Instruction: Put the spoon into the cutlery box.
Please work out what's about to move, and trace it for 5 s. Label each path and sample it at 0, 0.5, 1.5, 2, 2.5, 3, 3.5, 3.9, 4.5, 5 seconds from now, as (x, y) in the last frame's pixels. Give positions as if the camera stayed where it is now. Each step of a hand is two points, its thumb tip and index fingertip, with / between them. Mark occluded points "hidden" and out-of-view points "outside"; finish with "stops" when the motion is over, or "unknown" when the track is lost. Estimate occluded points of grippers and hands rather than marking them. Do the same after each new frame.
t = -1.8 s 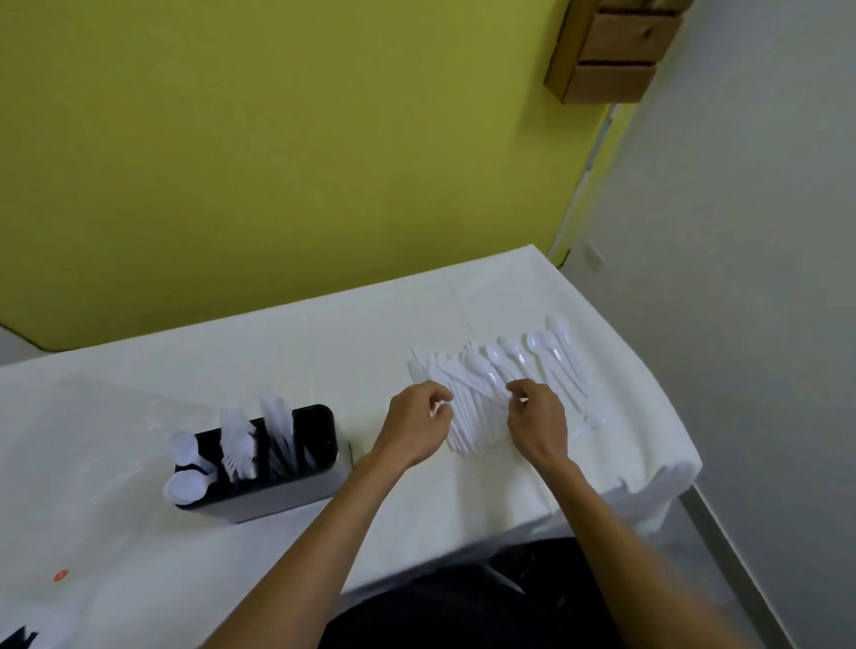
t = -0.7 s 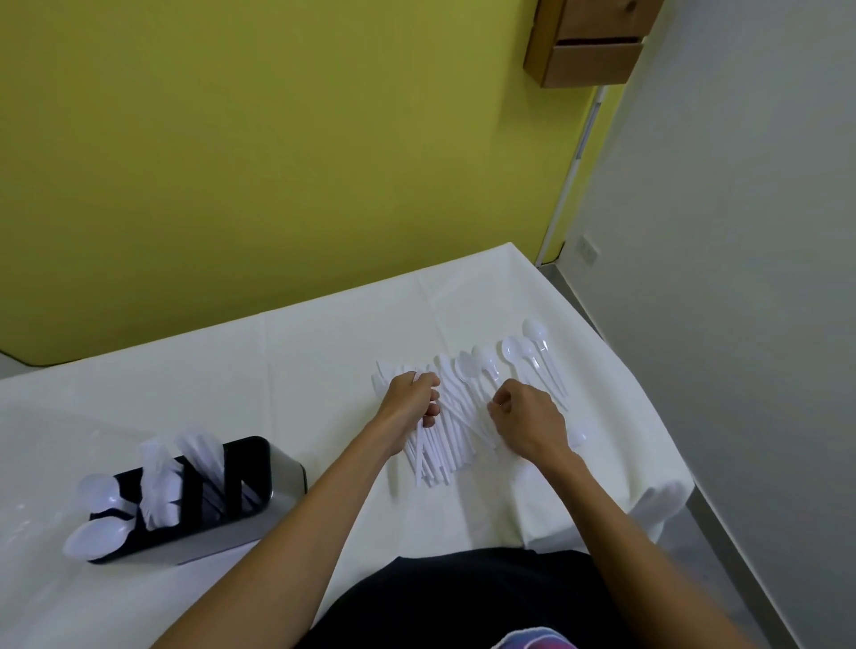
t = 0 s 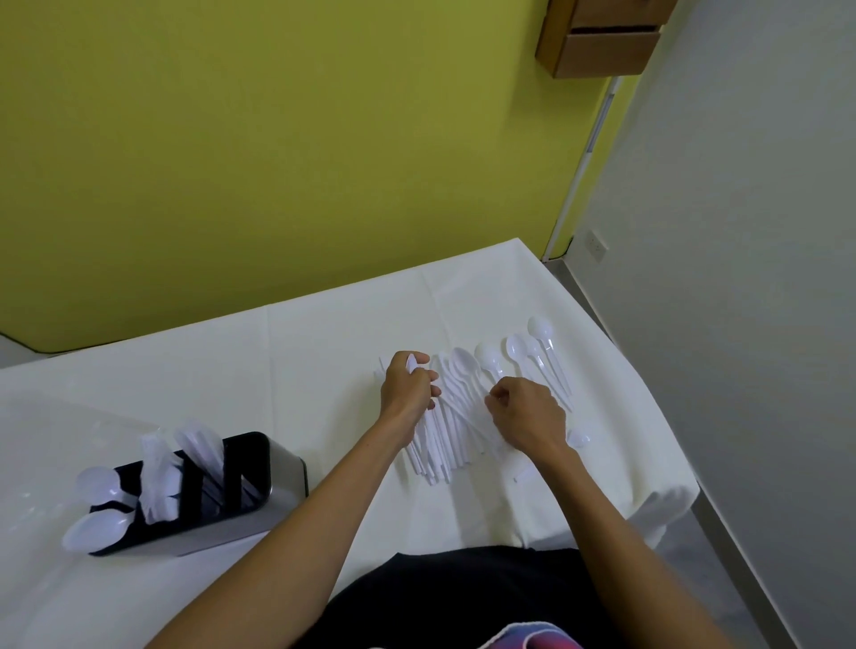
bunch of white plastic spoons: (428, 399) (441, 393) (442, 393) (422, 399) (411, 399) (380, 397) outside outside (23, 517) (121, 486)
left hand: (417, 371)/(426, 361) (421, 349)/(422, 357) (432, 347)/(422, 354) (425, 346)/(420, 354) (408, 343)/(409, 352) (348, 326)/(363, 351) outside outside outside/(20, 475) (121, 472)/(100, 465)
right hand: (498, 395)/(498, 406) (478, 391)/(473, 399) (503, 399)/(511, 392) (488, 411)/(494, 417) (448, 409)/(451, 424) (442, 426)/(416, 410) (249, 457)/(247, 430) (248, 479)/(248, 438) (247, 476)/(252, 424) (248, 475)/(253, 423)

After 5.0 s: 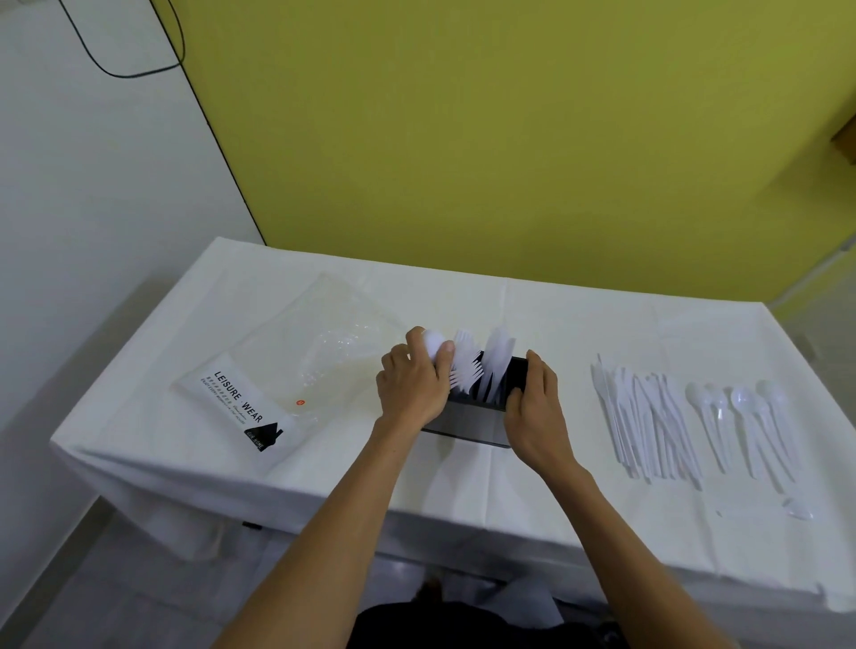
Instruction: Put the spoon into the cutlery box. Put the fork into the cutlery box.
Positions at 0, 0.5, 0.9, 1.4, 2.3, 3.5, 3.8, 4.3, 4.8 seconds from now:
bunch of white plastic spoons: (746, 422) (746, 422) (746, 422) (746, 422) (659, 416) (642, 417) (641, 424) (627, 411) (635, 425)
left hand: (446, 345)/(420, 336) (489, 327)/(469, 308) (595, 351)/(592, 333) (671, 400)/(679, 398) (703, 379)/(716, 381) (697, 384)/(703, 383) (711, 383)/(703, 386) (671, 375)/(676, 379) (721, 367)/(680, 382)
right hand: (521, 389)/(531, 354) (530, 377)/(543, 352) (593, 378)/(612, 355) (714, 434)/(725, 411) (750, 425)/(734, 429) (785, 447)/(791, 453) (767, 442)/(770, 456) (784, 433)/(812, 433) (734, 434)/(740, 435)

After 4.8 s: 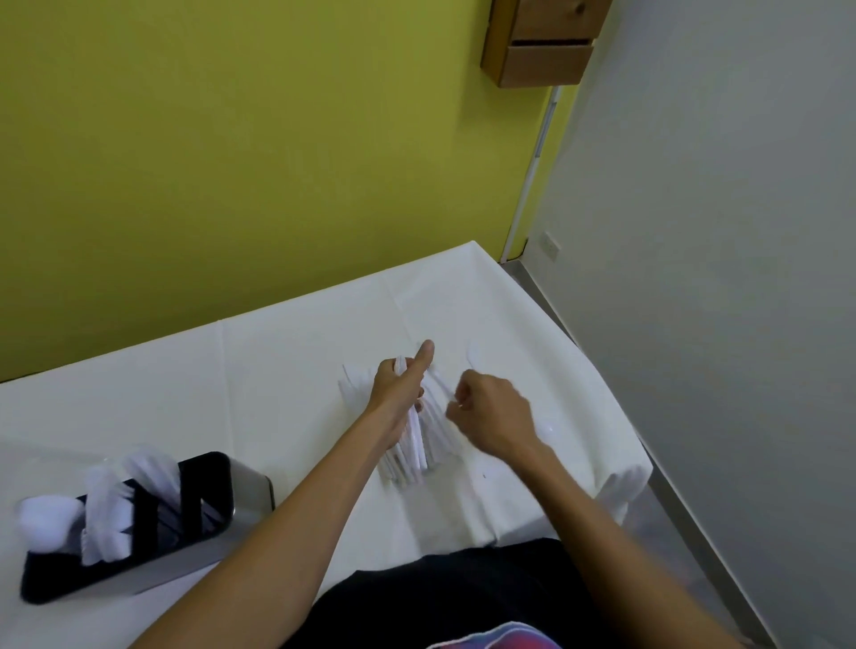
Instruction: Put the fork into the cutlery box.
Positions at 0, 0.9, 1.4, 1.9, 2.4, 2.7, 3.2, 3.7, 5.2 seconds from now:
bunch of white plastic spoons: (411, 412) (371, 458) (356, 475) (307, 449) (24, 491) (15, 516) (42, 508) (68, 532) outside
left hand: (426, 343)/(413, 365) (356, 423)/(359, 419) (345, 413)/(345, 428) (263, 391)/(272, 400) outside outside outside (21, 512)/(41, 526) outside
right hand: (458, 404)/(465, 401) (488, 463)/(493, 458) (438, 470)/(444, 465) (314, 493)/(308, 507) (21, 582)/(44, 576) (21, 577)/(54, 570) (56, 546)/(73, 536) (75, 536)/(79, 532) (151, 494)/(144, 505)

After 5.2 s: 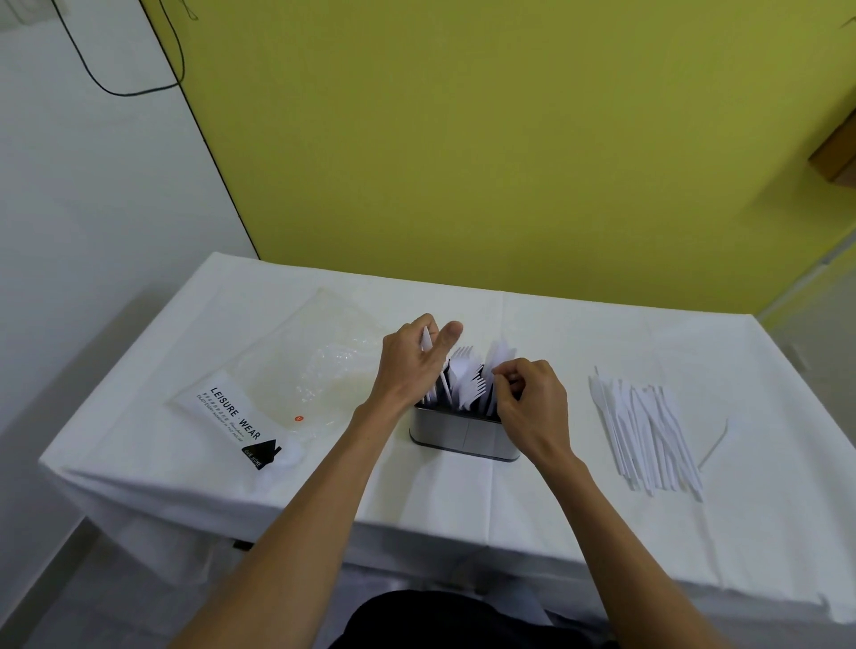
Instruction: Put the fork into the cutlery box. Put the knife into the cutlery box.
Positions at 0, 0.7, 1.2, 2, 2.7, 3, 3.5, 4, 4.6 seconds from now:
bunch of white plastic knives: (619, 434) (619, 434) (619, 434) (619, 434) (619, 434) (619, 434) (614, 422) (569, 415) (564, 424)
left hand: (459, 317)/(426, 353) (412, 291)/(406, 327) (444, 323)/(450, 340) (439, 349)/(450, 350) (580, 342)/(588, 348) (634, 385)/(647, 397) (623, 411)/(606, 436) (588, 400)/(584, 404) (609, 388)/(576, 401)
right hand: (501, 378)/(495, 382) (501, 384)/(494, 387) (502, 384)/(495, 388) (504, 381)/(496, 381) (607, 399)/(598, 393) (620, 449)/(644, 452) (639, 457)/(644, 470) (627, 478)/(636, 457) (628, 451)/(636, 466)

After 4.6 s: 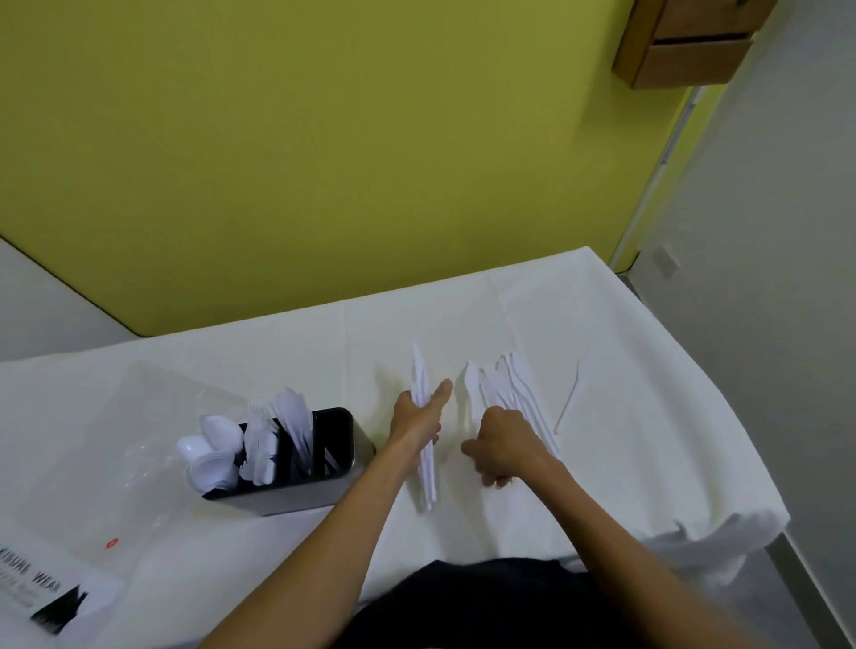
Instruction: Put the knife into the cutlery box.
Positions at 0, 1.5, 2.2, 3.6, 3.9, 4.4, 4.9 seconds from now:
bunch of white plastic knives: (424, 428) (479, 320) (433, 329) (249, 406) (266, 406) (273, 410) (286, 419)
left hand: (446, 381)/(428, 401) (493, 288)/(482, 288) (433, 268)/(442, 302) (250, 354)/(247, 366) (269, 362)/(252, 368) (241, 362)/(249, 367) (267, 369)/(276, 390)
right hand: (473, 446)/(482, 460) (530, 352)/(498, 358) (473, 370)/(466, 364) (349, 436)/(333, 407) (350, 435)/(331, 412) (347, 433)/(330, 411) (319, 459)/(323, 435)

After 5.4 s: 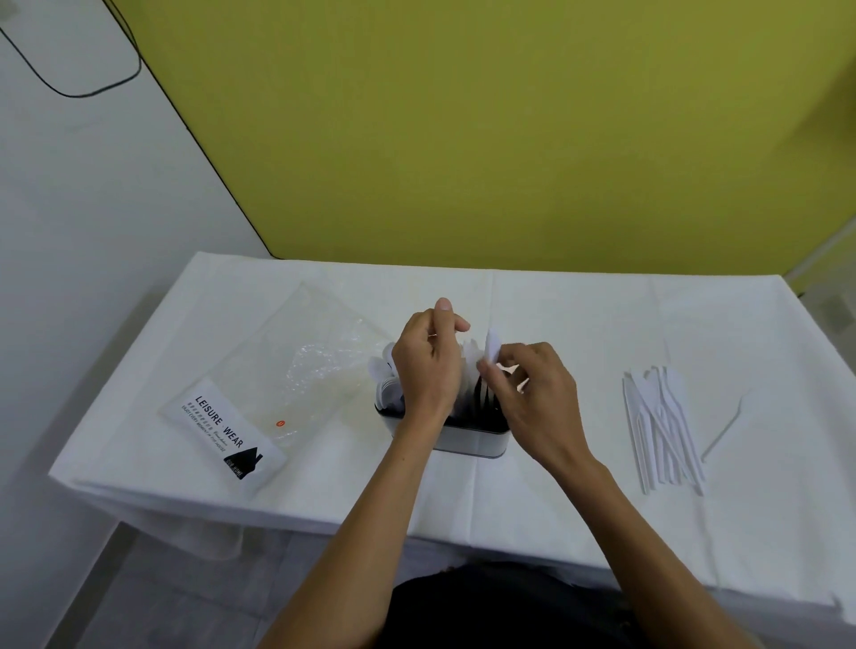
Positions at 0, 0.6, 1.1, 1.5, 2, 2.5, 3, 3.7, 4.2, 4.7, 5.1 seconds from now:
bunch of white plastic knives: (665, 428) (665, 428) (665, 428) (731, 420) (734, 418) (750, 388) (676, 413) (773, 355) (551, 327) (499, 373) (478, 377)
left hand: (438, 303)/(465, 330) (440, 305)/(465, 330) (610, 340)/(599, 368) (617, 406)/(604, 432) (696, 383)/(657, 396) (650, 329)/(660, 363) (626, 359)/(621, 386) (687, 313)/(691, 344) (523, 281)/(508, 319) (510, 342)/(478, 341) (503, 359)/(485, 346)
right hand: (485, 364)/(492, 370) (480, 407)/(488, 392) (623, 423)/(642, 410) (671, 459)/(674, 461) (654, 449)/(659, 448) (712, 392)/(669, 395) (674, 451)/(683, 459) (683, 394)/(663, 381) (533, 385)/(515, 359) (513, 398)/(498, 367) (513, 398)/(498, 365)

